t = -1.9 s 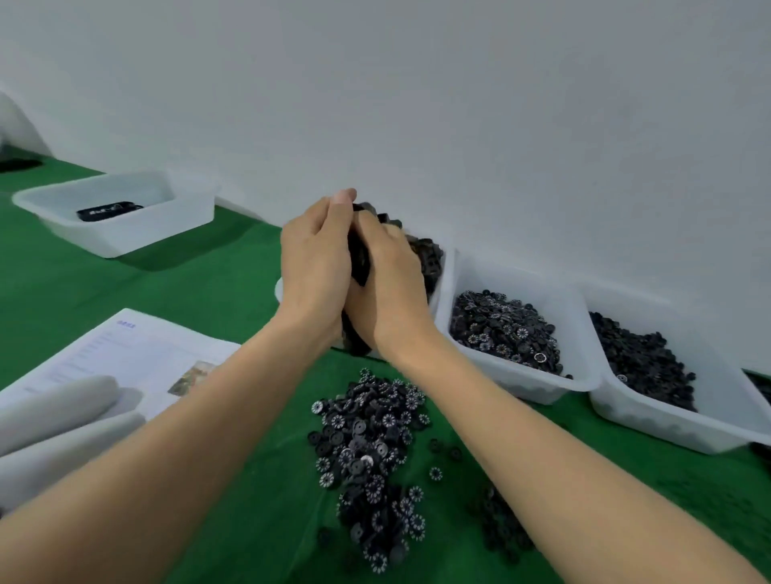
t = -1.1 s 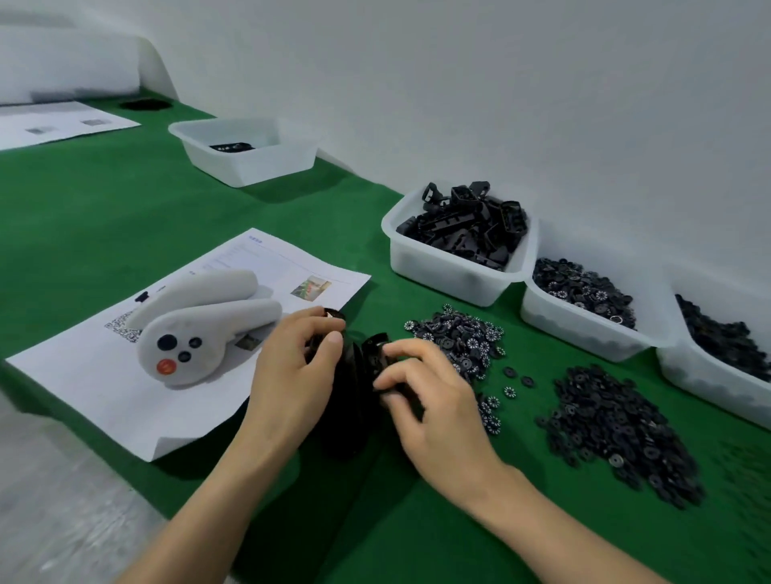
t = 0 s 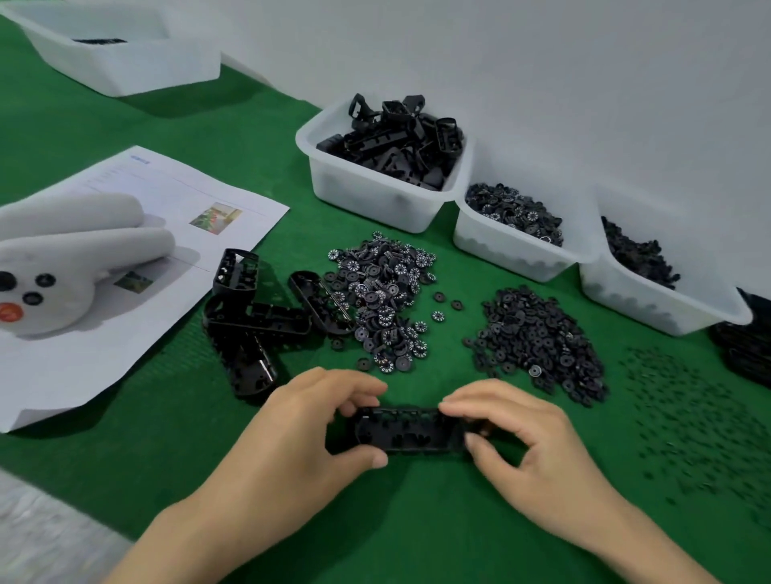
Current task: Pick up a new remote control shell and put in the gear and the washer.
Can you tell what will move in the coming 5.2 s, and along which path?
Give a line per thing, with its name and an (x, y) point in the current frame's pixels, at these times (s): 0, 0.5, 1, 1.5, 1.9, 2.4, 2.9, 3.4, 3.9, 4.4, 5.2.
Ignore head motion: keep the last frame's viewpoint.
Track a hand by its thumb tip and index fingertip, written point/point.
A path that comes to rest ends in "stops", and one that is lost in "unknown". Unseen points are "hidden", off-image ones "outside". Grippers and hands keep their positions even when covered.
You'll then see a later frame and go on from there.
small black gear: hidden (421, 344) (428, 379) (389, 422) stops
small black gear: hidden hidden hidden hidden (404, 364) (406, 362) (403, 426) (398, 424) (503, 444) stops
small black gear: hidden hidden hidden hidden hidden hidden hidden hidden (402, 358) (413, 376) (419, 424)
left hand: (396, 463)/(400, 391) (393, 468)/(389, 397) (390, 465)/(390, 403) stops
right hand: (464, 434)/(435, 411) (411, 344)/(412, 341) (422, 387)/(423, 379) (392, 430)/(378, 418) (408, 375)/(398, 355) (403, 367)/(401, 358) (412, 434)/(401, 417) (415, 435)/(407, 421) (403, 358)/(393, 352) (415, 384)/(407, 379) (431, 427)/(414, 406)

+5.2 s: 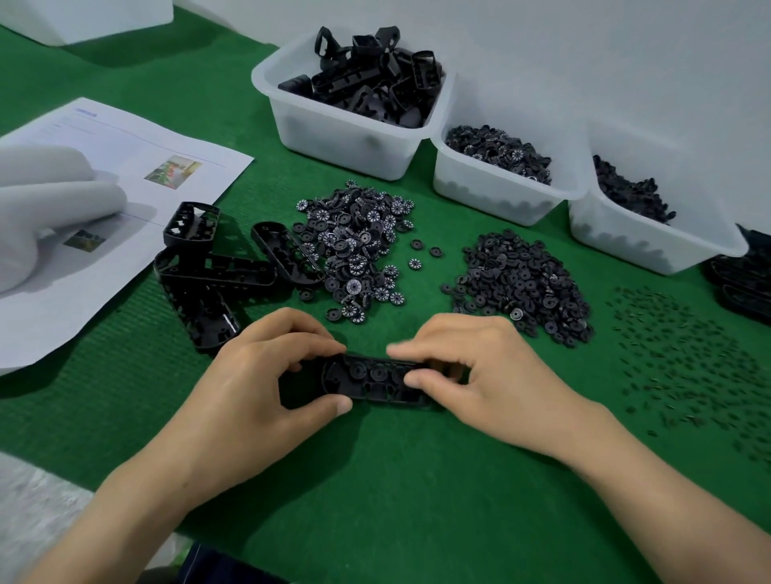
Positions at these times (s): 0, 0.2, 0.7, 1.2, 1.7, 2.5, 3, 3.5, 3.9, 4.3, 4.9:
black remote shell: (377, 379) (380, 380) (502, 400) (513, 395) (500, 386) (496, 387) stops
small black gear: (400, 374) (505, 393) stops
small black washer: hidden hidden hidden (475, 317) (469, 315) (473, 378) stops
small black washer: hidden hidden hidden hidden hidden hidden (484, 334) (488, 345) (500, 381) stops
left hand: (361, 406)/(359, 352) (363, 406)/(361, 352) (492, 412)/(484, 354) (501, 420)/(488, 364) (489, 411)/(477, 359) (481, 407)/(476, 355) (478, 408)/(476, 357) (478, 410)/(480, 357) (475, 411)/(476, 359) stops
right hand: (404, 372)/(386, 353) (423, 367)/(403, 364) (536, 398)/(524, 385) (469, 320)/(464, 301) (464, 312)/(468, 312) (475, 319)/(468, 311) (472, 329)/(472, 340) (483, 350)/(481, 351) (504, 372)/(499, 376) (504, 383)/(494, 381) (488, 318)/(492, 304)

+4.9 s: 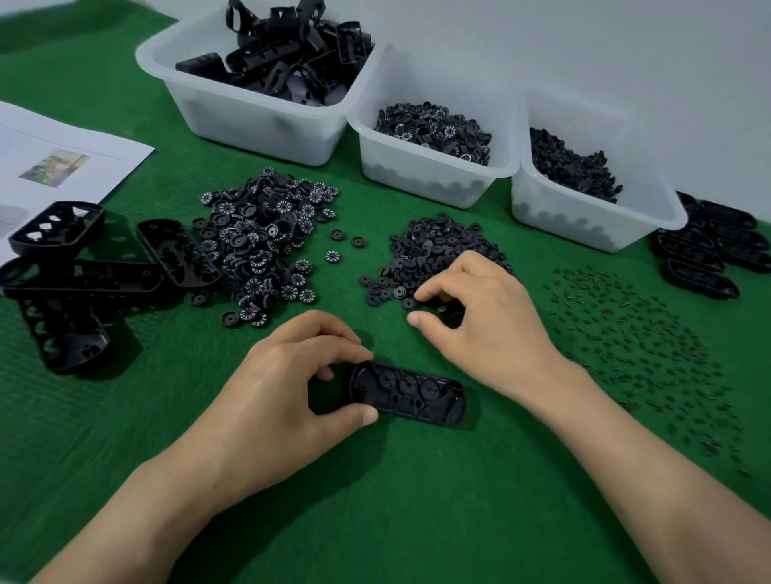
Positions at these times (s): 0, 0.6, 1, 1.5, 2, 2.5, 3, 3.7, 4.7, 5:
black remote shell: (407, 394) (406, 393) (406, 392) (408, 392) (513, 455) (618, 505) (610, 497) stops
small black washer: (408, 303) (406, 330) (430, 350) (431, 388) (539, 456) (539, 456) hidden hidden hidden hidden
left hand: (382, 416)/(385, 364) (382, 415)/(386, 361) (382, 414)/(386, 362) (387, 417)/(385, 362) (507, 479)/(495, 409) (611, 529)/(584, 455) (601, 528)/(571, 459) (600, 528)/(572, 462) (601, 530)/(571, 459) (589, 525)/(565, 460)
right hand: (408, 311)/(414, 296) (409, 338)/(407, 322) (429, 355)/(423, 349) (434, 392)/(422, 376) (624, 372)/(616, 365) (574, 429)/(565, 423) (584, 476)/(580, 474) (583, 477)/(582, 479) (620, 460)/(635, 468) (605, 488)/(600, 482)

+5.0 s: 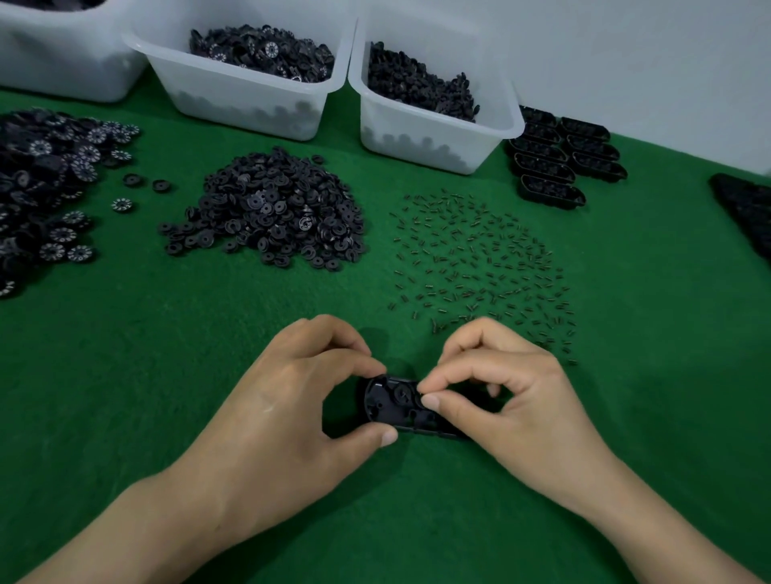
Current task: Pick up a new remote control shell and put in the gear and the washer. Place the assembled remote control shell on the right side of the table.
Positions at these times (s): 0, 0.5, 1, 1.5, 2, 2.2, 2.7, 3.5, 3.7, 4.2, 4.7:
black remote shell: (424, 408) (424, 408) (424, 407) (424, 406) (425, 407) (426, 407) (426, 407) (532, 314) (599, 254) (608, 188) (608, 186)
left hand: (399, 440)/(390, 382) (407, 438)/(392, 381) (403, 438)/(393, 381) (407, 435)/(391, 375) (409, 435)/(392, 378) (408, 434)/(391, 378) (409, 435)/(393, 377) (499, 329)/(507, 276) (556, 244)/(554, 229) (614, 78)/(595, 158) (614, 80)/(598, 156)
right hand: (423, 401)/(414, 396) (429, 400)/(424, 401) (447, 375)/(426, 372) (420, 312)/(414, 317) (446, 400)/(440, 393) (447, 400)/(440, 394) (468, 398)/(445, 399) (553, 347)/(561, 350) (614, 285)/(618, 283) (627, 208)/(629, 205) (628, 201)/(630, 191)

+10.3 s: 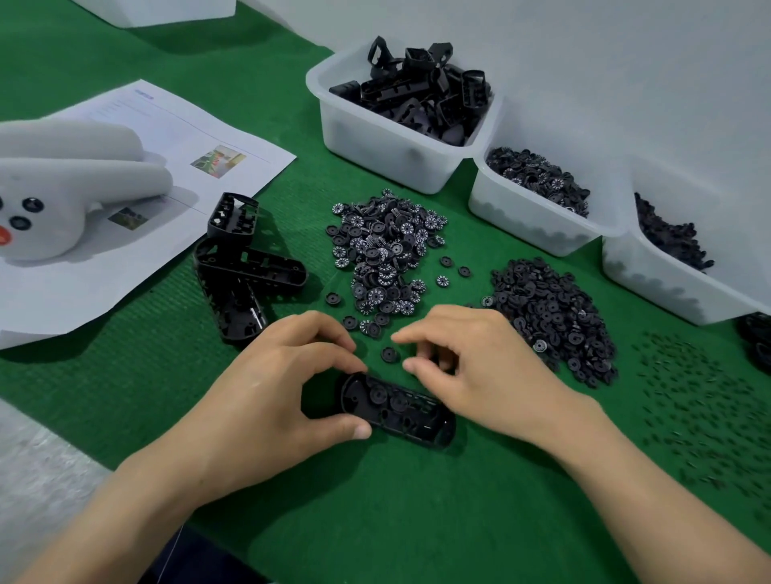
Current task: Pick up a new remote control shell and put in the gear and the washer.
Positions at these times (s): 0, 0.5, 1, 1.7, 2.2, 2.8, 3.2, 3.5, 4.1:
black remote shell: (398, 409) (396, 409) (397, 410) (447, 422) (545, 465) (544, 444) stops
small black gear: (389, 354) (420, 405) (421, 409) (611, 455) (611, 455) (611, 455) (611, 455) (611, 455) hidden
small black washer: hidden hidden hidden hidden (532, 357) (558, 387) (560, 403) (557, 403) (518, 423)
left hand: (380, 438)/(375, 379) (380, 439)/(375, 380) (381, 441)/(379, 381) (439, 451)/(427, 387) (533, 485)/(521, 422) (538, 470)/(516, 402) (541, 466)/(512, 403) (538, 465)/(513, 407) (540, 470)/(509, 413)
right hand: (399, 360)/(385, 340) (425, 408)/(414, 396) (424, 410)/(423, 407) (516, 411)/(509, 404) (529, 360)/(521, 339) (559, 394)/(551, 377) (556, 410)/(558, 406) (550, 407)/(547, 403) (526, 421)/(515, 402)

